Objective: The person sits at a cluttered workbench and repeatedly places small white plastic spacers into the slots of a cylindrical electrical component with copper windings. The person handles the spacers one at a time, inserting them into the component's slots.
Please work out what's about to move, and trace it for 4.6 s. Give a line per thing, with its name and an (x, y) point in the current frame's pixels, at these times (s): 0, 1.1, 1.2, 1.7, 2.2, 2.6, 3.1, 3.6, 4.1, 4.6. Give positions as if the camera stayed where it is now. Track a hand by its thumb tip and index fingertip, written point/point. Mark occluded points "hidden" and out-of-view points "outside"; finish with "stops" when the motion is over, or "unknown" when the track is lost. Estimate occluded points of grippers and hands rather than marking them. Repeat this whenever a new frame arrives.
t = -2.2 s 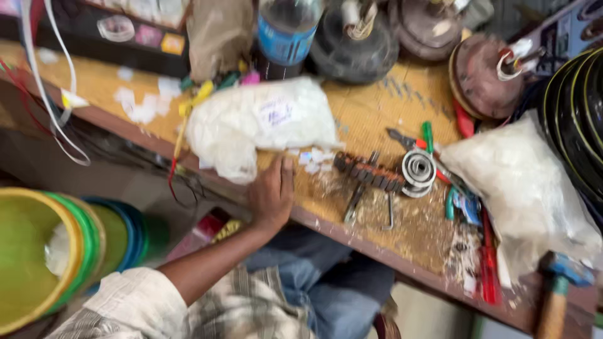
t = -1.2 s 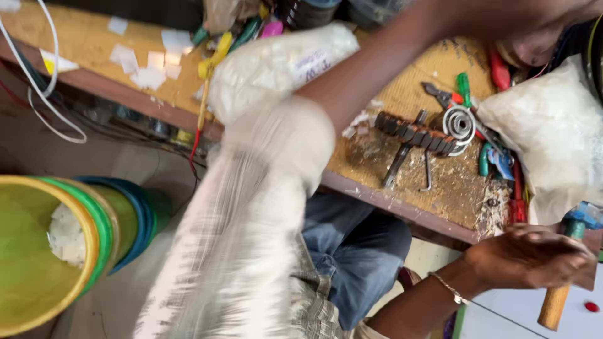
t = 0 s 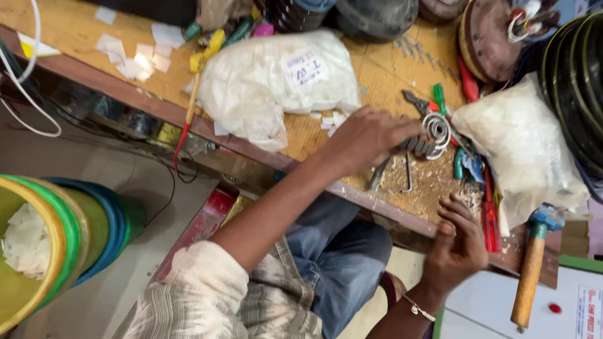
copper-wound stator with metal shaft: (407, 143) (405, 156) (409, 156) (410, 159) (381, 143) stops
small white plastic spacer: hidden hidden hidden hidden hidden hidden hidden (339, 226) (368, 229) hidden
left hand: (398, 146)/(428, 130) (388, 160)/(423, 149) (393, 167)/(426, 147) (404, 176)/(428, 140) (319, 124)/(315, 117) (297, 121)/(302, 116) (293, 122)/(293, 121) (336, 216)/(336, 217) (363, 230)/(363, 226) (353, 237)/(359, 227)
right hand: (447, 214)/(445, 209) (415, 187)/(415, 172) (416, 187)/(416, 172) (412, 192)/(423, 174) (425, 218)/(419, 210) (432, 230)/(426, 225) (415, 237)/(409, 230) (347, 228)/(354, 207) (368, 233)/(374, 228) (364, 239)/(370, 235)

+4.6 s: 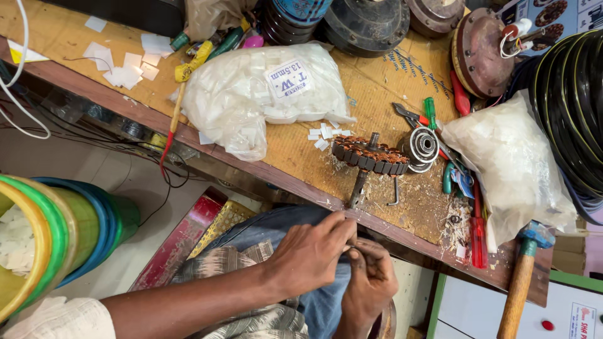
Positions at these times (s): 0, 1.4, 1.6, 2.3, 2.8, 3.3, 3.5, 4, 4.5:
copper-wound stator with metal shaft: (369, 156) (369, 156) (369, 156) (377, 166) (381, 164) (384, 164) (385, 163) (386, 163) (379, 163)
small white plastic spacer: hidden (387, 245) (404, 219) (393, 181) (391, 181) stops
left hand: (339, 249)/(345, 240) (377, 245)/(381, 241) (378, 210)/(382, 199) (381, 183)/(390, 148) (383, 180)/(390, 152) (383, 180)/(391, 152) (380, 176)/(392, 153) (385, 178)/(394, 151) (378, 180)/(390, 153)
right hand: (352, 250)/(358, 247) (397, 238)/(399, 238) (411, 217)/(414, 215) (397, 181)/(402, 186) (395, 179)/(402, 186) (397, 181)/(401, 183) (399, 180)/(402, 181) (397, 179)/(398, 178) (396, 181)/(396, 181)

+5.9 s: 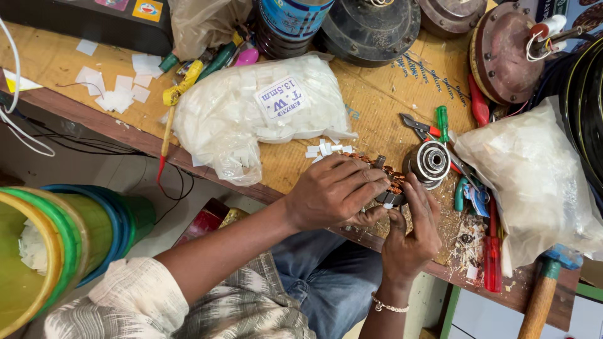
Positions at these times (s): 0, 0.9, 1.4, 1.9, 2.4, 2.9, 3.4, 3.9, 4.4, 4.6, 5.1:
copper-wound stator with metal shaft: (380, 183) (380, 184) (382, 188) (388, 191) (389, 193) (371, 179) stops
small white plastic spacer: hidden hidden hidden hidden hidden hidden hidden (339, 235) (349, 246) (347, 245) (379, 245)
left hand: (384, 208)/(384, 179) (390, 210)/(385, 184) (373, 195)/(410, 165) (376, 192)/(419, 180) (380, 202)/(414, 185) (306, 156)/(309, 147) (315, 154)/(321, 136) (335, 240)/(336, 234) (337, 247)/(337, 242) (337, 250)/(339, 242) (365, 253)/(380, 238)
right hand: (387, 202)/(407, 182) (395, 206)/(409, 188) (383, 224)/(413, 207) (388, 219)/(403, 205) (409, 220)/(404, 207) (393, 216)/(391, 199) (401, 225)/(411, 210) (344, 236)/(353, 227) (351, 248)/(357, 243) (350, 249)/(356, 243) (383, 248)/(398, 236)

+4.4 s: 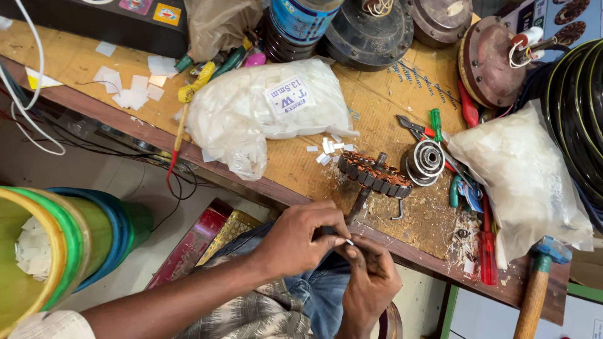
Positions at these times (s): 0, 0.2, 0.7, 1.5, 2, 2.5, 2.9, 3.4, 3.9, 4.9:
copper-wound stator with metal shaft: (374, 175) (374, 175) (374, 175) (374, 175) (382, 186) (384, 188) (381, 189) (388, 186) (391, 184) (380, 190)
small white plastic spacer: (350, 242) (347, 242) (378, 240) (390, 260) (399, 214) (397, 206) (393, 206) (399, 206) (400, 202) (388, 208)
left hand: (339, 242)/(339, 236) (339, 245)/(340, 237) (366, 246)/(380, 231) (382, 265)/(388, 254) (365, 189)/(409, 180) (380, 208)/(410, 175) (381, 209)/(398, 178) (387, 208)/(402, 181) (386, 205)/(404, 178) (384, 216)/(394, 180)
right hand: (351, 246)/(357, 241) (349, 247)/(356, 241) (382, 245)/(396, 232) (390, 249)/(397, 251) (405, 211)/(413, 214) (404, 203)/(406, 211) (397, 204)/(403, 211) (402, 206)/(404, 211) (403, 207)/(404, 206) (387, 204)/(405, 186)

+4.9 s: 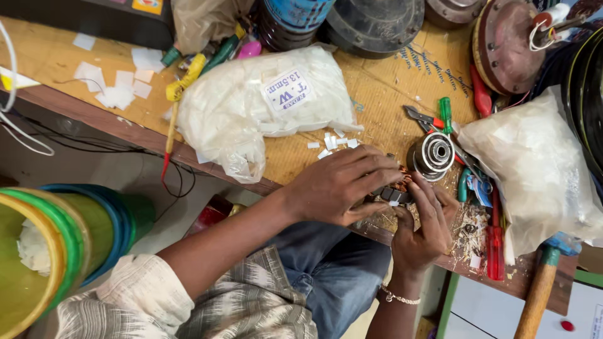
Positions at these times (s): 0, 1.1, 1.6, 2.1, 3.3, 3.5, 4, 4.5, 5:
small white plastic spacer: hidden hidden hidden hidden hidden hidden (359, 235) (380, 258) hidden
left hand: (390, 213)/(401, 176) (401, 209)/(401, 182) (377, 192)/(409, 178) (384, 198)/(418, 182) (297, 151)/(304, 145) (309, 172)/(322, 164) (353, 238)/(350, 229) (374, 267)/(377, 254) (381, 265)/(381, 258)
right hand: (393, 199)/(413, 181) (402, 199)/(417, 188) (385, 218)/(416, 211) (404, 219)/(408, 202) (412, 215)/(412, 205) (404, 230)/(402, 217) (361, 237)/(366, 233) (383, 259)/(391, 257) (388, 262)/(396, 262)

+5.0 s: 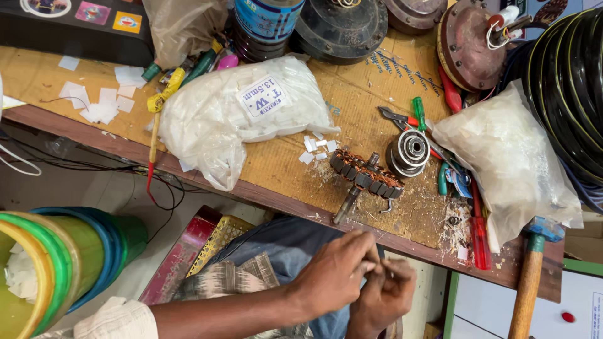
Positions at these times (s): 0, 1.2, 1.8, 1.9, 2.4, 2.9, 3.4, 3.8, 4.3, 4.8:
copper-wound stator with metal shaft: (367, 174) (367, 174) (373, 184) (374, 184) (374, 183) (375, 183) (379, 180) (379, 178) (375, 179) (369, 189)
small white plastic spacer: hidden (416, 232) (391, 201) (390, 200) (385, 200) (386, 196) (388, 193) (387, 192) (383, 192) (379, 205)
left hand: (368, 262)/(368, 256) (372, 229)/(386, 215) (374, 199)/(386, 175) (375, 200)/(386, 173) (372, 201)/(387, 173) (374, 199)/(390, 172) (371, 194)/(392, 170) (373, 194)/(393, 168) (370, 196)/(392, 173) (368, 213)/(379, 177)
right hand: (379, 262)/(386, 261) (418, 233)/(423, 231) (396, 202)/(401, 208) (396, 201)/(399, 208) (388, 197)/(395, 204) (391, 196)/(391, 201) (391, 195)/(391, 197) (394, 198)/(394, 197) (385, 192)/(389, 193) (376, 205)/(395, 184)

